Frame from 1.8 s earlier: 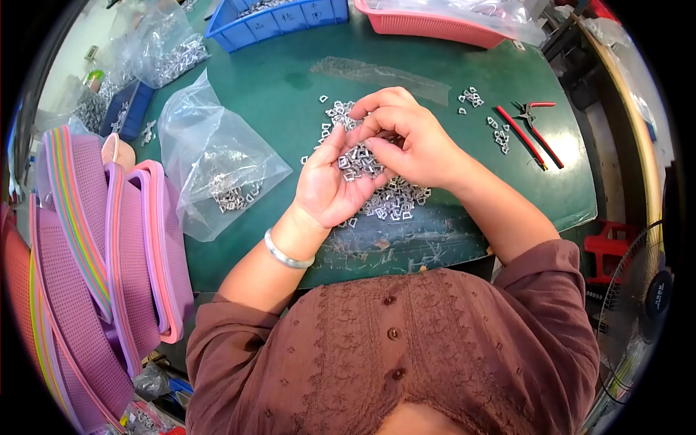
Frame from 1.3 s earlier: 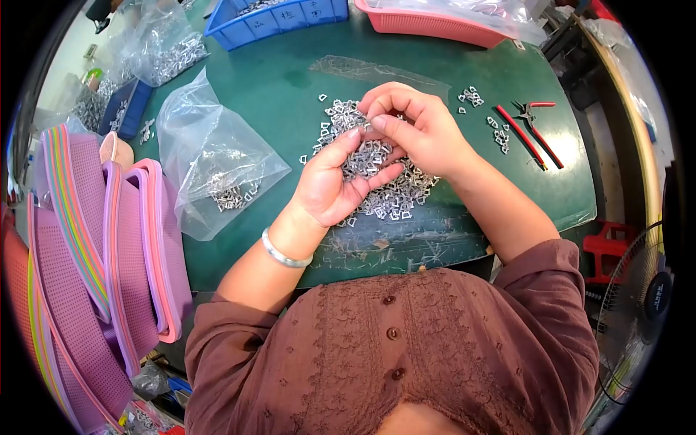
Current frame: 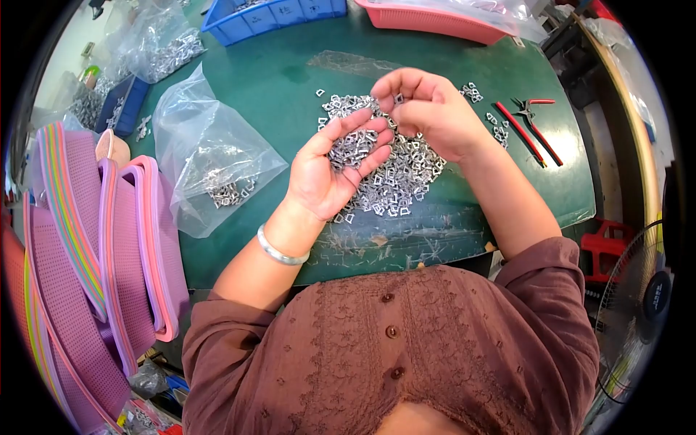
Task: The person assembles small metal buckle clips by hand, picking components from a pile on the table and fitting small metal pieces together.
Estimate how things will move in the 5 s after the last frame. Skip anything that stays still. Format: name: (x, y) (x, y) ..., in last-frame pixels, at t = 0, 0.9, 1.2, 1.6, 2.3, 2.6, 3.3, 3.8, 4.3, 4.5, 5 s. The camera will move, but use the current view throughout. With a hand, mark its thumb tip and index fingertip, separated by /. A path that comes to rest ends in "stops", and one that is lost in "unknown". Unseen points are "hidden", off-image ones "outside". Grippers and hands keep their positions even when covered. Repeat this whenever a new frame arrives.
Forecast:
handful of small metal buckle clips: (351, 150) (361, 156) (360, 157) (358, 153) (358, 153) (360, 157) (358, 158) (362, 160) (358, 159) stops
left hand: (336, 117)/(370, 114) (354, 128)/(371, 126) (352, 127)/(374, 124) (351, 126)/(374, 118) (353, 129)/(369, 116) (359, 131)/(372, 126) (354, 135)/(371, 116) (358, 134)/(372, 130) (350, 129)/(371, 122) (346, 121)/(375, 115) (344, 124)/(370, 118)
right hand: (390, 109)/(380, 102) (377, 129)/(371, 120) (376, 128)/(370, 120) (389, 107)/(382, 103) (384, 133)/(380, 128) (380, 133)/(377, 130) (381, 141)/(376, 132) (379, 133)/(374, 128) (381, 130)/(377, 125) (399, 107)/(389, 97) (384, 141)/(378, 135)

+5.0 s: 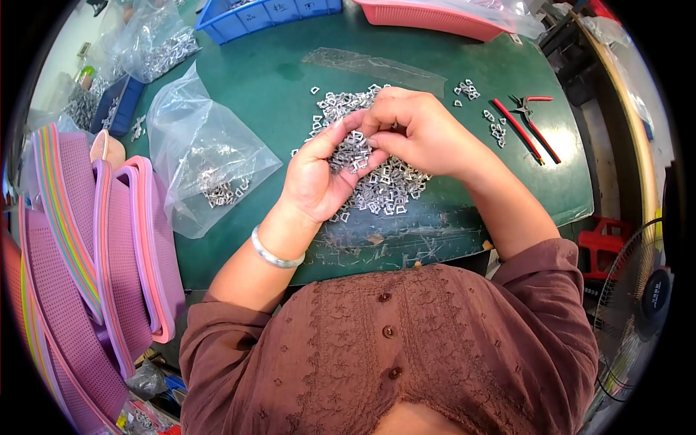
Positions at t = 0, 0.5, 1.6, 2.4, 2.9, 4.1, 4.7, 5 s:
handful of small metal buckle clips: (350, 153) (349, 161) (352, 159) (343, 157) (352, 163) (349, 165) (351, 166) (357, 175)
left hand: (338, 121)/(365, 116) (357, 130)/(359, 126) (344, 130)/(371, 121) (337, 123)/(365, 121) (345, 130)/(374, 127) (344, 130)/(366, 146) (335, 117)/(379, 136) (340, 116)/(386, 140)
right hand: (380, 138)/(372, 133) (375, 132)/(368, 121) (373, 141)/(363, 132) (390, 93)/(383, 88) (375, 146)/(370, 141) (368, 113)/(373, 127) (371, 134)/(361, 132) (365, 153)/(362, 155)

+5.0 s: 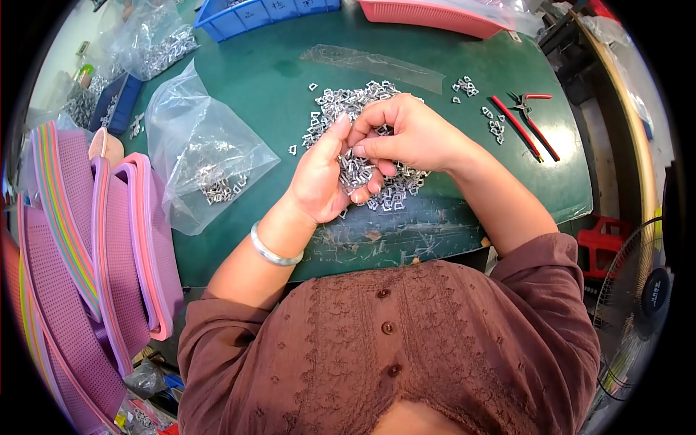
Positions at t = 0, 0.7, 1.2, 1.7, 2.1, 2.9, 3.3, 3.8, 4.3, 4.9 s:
handful of small metal buckle clips: (355, 171) (353, 168) (349, 162) (348, 167) (345, 158) (349, 166) stops
left hand: (337, 111)/(384, 136) (330, 108)/(381, 133) (340, 117)/(370, 135) (346, 123)/(360, 142) (329, 111)/(377, 123) (351, 122)/(365, 136) (346, 121)/(354, 142) (337, 119)/(361, 141) (329, 111)/(366, 135) (350, 127)/(367, 141)
right hand: (362, 149)/(359, 150) (364, 147)/(356, 145) (370, 127)/(370, 127) (368, 134)/(361, 128) (384, 107)/(372, 99) (368, 129)/(368, 135) (367, 129)/(361, 128) (365, 122)/(362, 121) (360, 152)/(356, 147) (370, 133)/(370, 132)

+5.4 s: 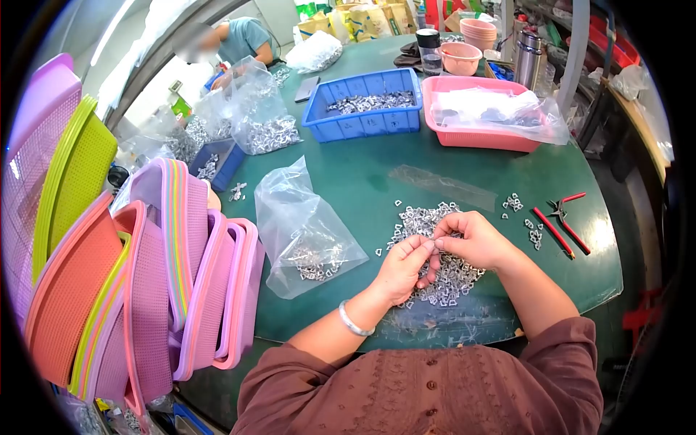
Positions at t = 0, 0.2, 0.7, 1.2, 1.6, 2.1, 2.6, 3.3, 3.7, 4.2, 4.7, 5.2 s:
small metal buckle clip: hidden hidden hidden hidden hidden hidden hidden (431, 240) (431, 241) (431, 237) (431, 236) (446, 227)
left hand: (429, 242)/(435, 250) (429, 242)/(435, 249) (425, 237)/(431, 246) (421, 237)/(426, 245) (422, 237)/(428, 246) (404, 223)/(441, 241) (408, 225)/(441, 252) (423, 241)/(434, 252) stops
right hand: (438, 242)/(438, 242) (438, 243)/(435, 243) (436, 239)/(434, 239) (435, 236)/(430, 233) (434, 237)/(430, 232) (441, 233)/(435, 230) (430, 255)/(430, 256) (434, 237)/(434, 239) (434, 238)/(434, 240) (436, 232)/(432, 232) (437, 233)/(432, 233) (445, 223)/(444, 221)

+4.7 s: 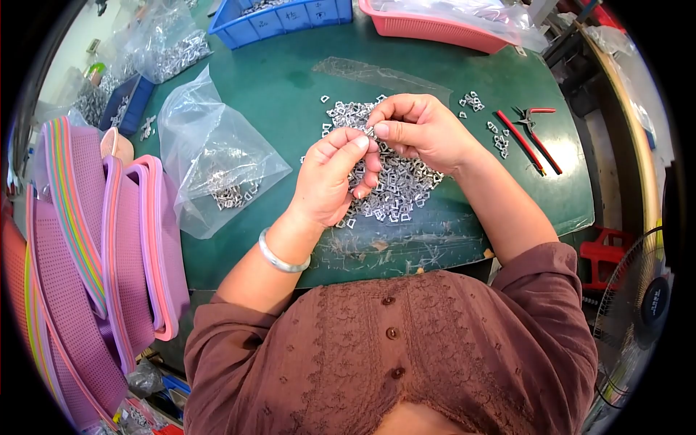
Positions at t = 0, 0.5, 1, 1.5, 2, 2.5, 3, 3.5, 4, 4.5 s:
handful of small metal buckle clips: (356, 174) (353, 173) (360, 182) (360, 183) (361, 181) (364, 189) (358, 178) (356, 175) (361, 184) (360, 178)
small metal buckle clip: (370, 133) (392, 119) hidden hidden hidden hidden hidden hidden hidden hidden
right hand: (378, 127)/(372, 129) (390, 114)/(388, 112) (374, 156)/(363, 150) (373, 151)/(370, 150) (385, 130)/(377, 128) (371, 173)/(366, 171) (376, 140)/(375, 139) (387, 126)/(381, 124) (370, 173)/(362, 168) (373, 149)/(369, 150)

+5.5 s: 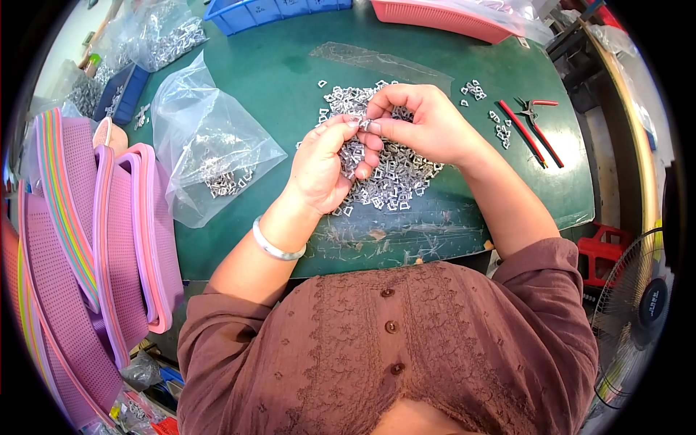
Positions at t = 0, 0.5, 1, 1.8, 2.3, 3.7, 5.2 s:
left hand: (351, 121)/(366, 123) (351, 118)/(369, 127) (356, 116)/(367, 130) (337, 107)/(369, 122) (331, 102)/(387, 124) (335, 105)/(386, 124) (339, 105)/(386, 124)
right hand: (376, 127)/(375, 121) (376, 126)/(373, 122) (373, 121)/(368, 120) (386, 103)/(376, 104) (372, 140)/(366, 139) (373, 145)/(365, 144) (376, 150)/(367, 144)

